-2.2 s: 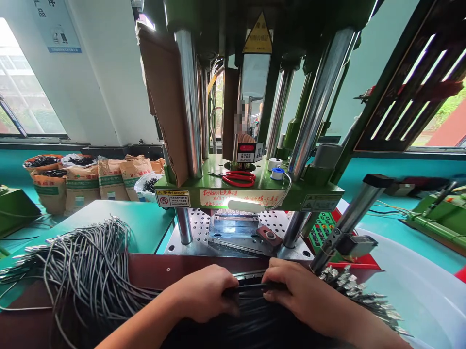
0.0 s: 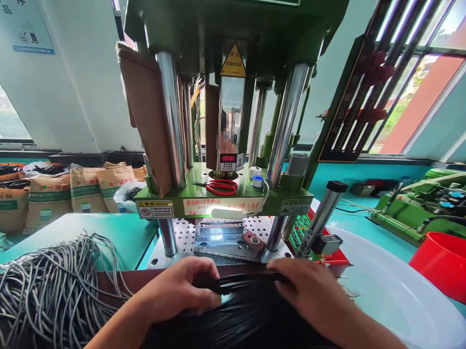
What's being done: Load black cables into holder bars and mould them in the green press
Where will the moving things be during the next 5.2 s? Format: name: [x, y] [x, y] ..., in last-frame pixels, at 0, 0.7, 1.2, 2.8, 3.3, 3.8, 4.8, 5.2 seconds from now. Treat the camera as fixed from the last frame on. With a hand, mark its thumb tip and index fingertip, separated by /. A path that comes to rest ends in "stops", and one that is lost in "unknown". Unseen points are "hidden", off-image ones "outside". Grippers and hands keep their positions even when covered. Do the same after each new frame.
small bunch of black cables with metal plugs: [244, 281] [260, 290] [248, 293] [246, 330] [261, 310] [255, 304] [223, 297] [220, 303]
slotted metal holder bar: [241, 282] [241, 282] [241, 282] [241, 282] [241, 282] [241, 282] [239, 284] [229, 263]
left hand: [223, 302]/[215, 292] [219, 346]/[227, 297] [197, 337]/[221, 302] unknown

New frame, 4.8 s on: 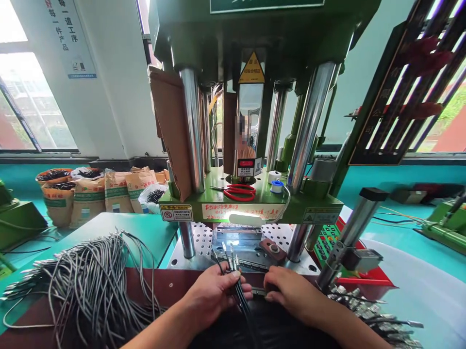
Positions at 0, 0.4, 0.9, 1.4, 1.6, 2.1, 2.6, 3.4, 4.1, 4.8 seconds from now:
small bunch of black cables with metal plugs: [242, 303] [239, 309] [240, 311] [242, 295] [242, 293] [243, 295] [246, 295] [249, 295] stops
slotted metal holder bar: [258, 292] [248, 270] [254, 251] [258, 247] [257, 245] [256, 246] [258, 247] [251, 247] [262, 249] [254, 248]
left hand: [241, 274]/[239, 272] [239, 273]/[237, 276] [250, 266]/[247, 269] [263, 267]/[266, 277] [265, 266]/[267, 277] [265, 267]/[269, 280] [255, 265]/[254, 269] [262, 267]/[258, 279] [244, 254]/[242, 259] [256, 260]/[250, 275]
right hand: [272, 296]/[269, 293] [271, 284]/[265, 281] [254, 249]/[257, 264] [256, 242]/[252, 255] [255, 244]/[251, 257] [256, 245]/[249, 255] [259, 248]/[252, 258] [255, 251]/[250, 264] [262, 249]/[263, 261] [260, 253]/[256, 266]

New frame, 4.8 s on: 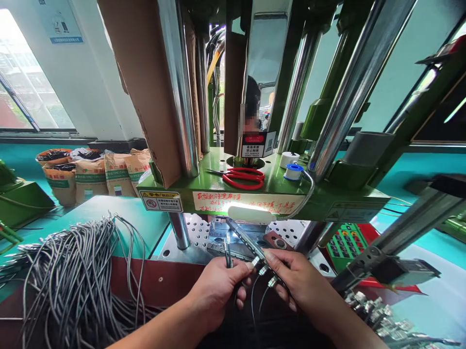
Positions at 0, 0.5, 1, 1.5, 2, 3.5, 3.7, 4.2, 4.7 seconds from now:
left hand: [258, 262]/[249, 279] [256, 263]/[250, 277] [240, 259]/[237, 255] [251, 265]/[249, 270] [248, 266]/[247, 270] [245, 256]/[240, 257] [246, 257]/[242, 260] [237, 250]/[235, 254] [237, 247]/[236, 257]
right hand: [263, 253]/[257, 266] [261, 255]/[256, 268] [265, 252]/[269, 269] [261, 259]/[254, 270] [261, 259]/[252, 269] [263, 258]/[256, 267] [263, 259]/[254, 268] [264, 259]/[258, 270] [268, 256]/[261, 262]

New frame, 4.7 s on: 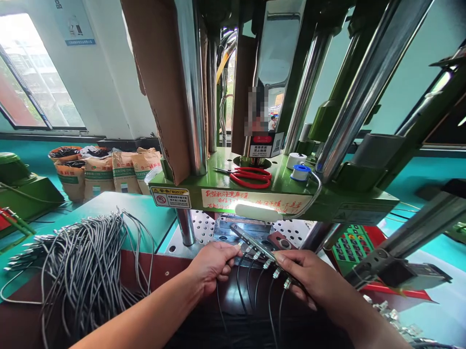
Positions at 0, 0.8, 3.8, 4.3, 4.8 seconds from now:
small bunch of black cables with metal plugs: [254, 301] [253, 303] [259, 271] stops
left hand: [243, 244]/[241, 254] [242, 248]/[242, 257] [235, 230]/[243, 222] [231, 231]/[239, 218] [235, 230]/[240, 217]
right hand: [273, 254]/[266, 260] [269, 260]/[263, 269] [253, 219]/[249, 215] [242, 222]/[245, 221] unknown

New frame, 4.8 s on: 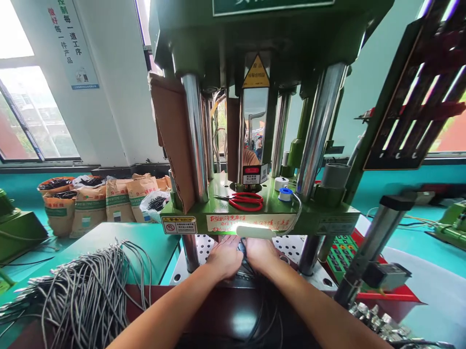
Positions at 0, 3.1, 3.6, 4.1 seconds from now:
small bunch of black cables with metal plugs: [264, 293] [258, 299] [264, 303] [254, 312]

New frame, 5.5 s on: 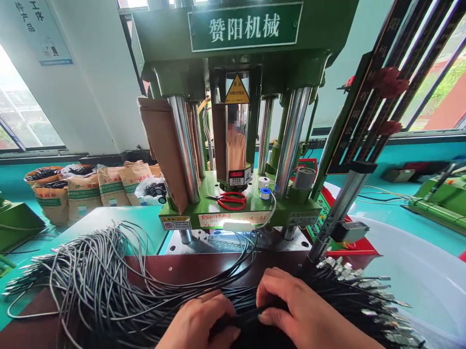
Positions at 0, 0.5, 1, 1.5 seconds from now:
second bunch of black cables: [248, 316] [245, 311] [245, 301] [247, 308]
left hand: [227, 332]/[234, 327] [225, 323]/[230, 326] [223, 312]/[235, 300] [228, 323]/[237, 310]
right hand: [266, 314]/[264, 312] [260, 304]/[256, 312] [262, 306]/[259, 310] [263, 312]/[259, 314]

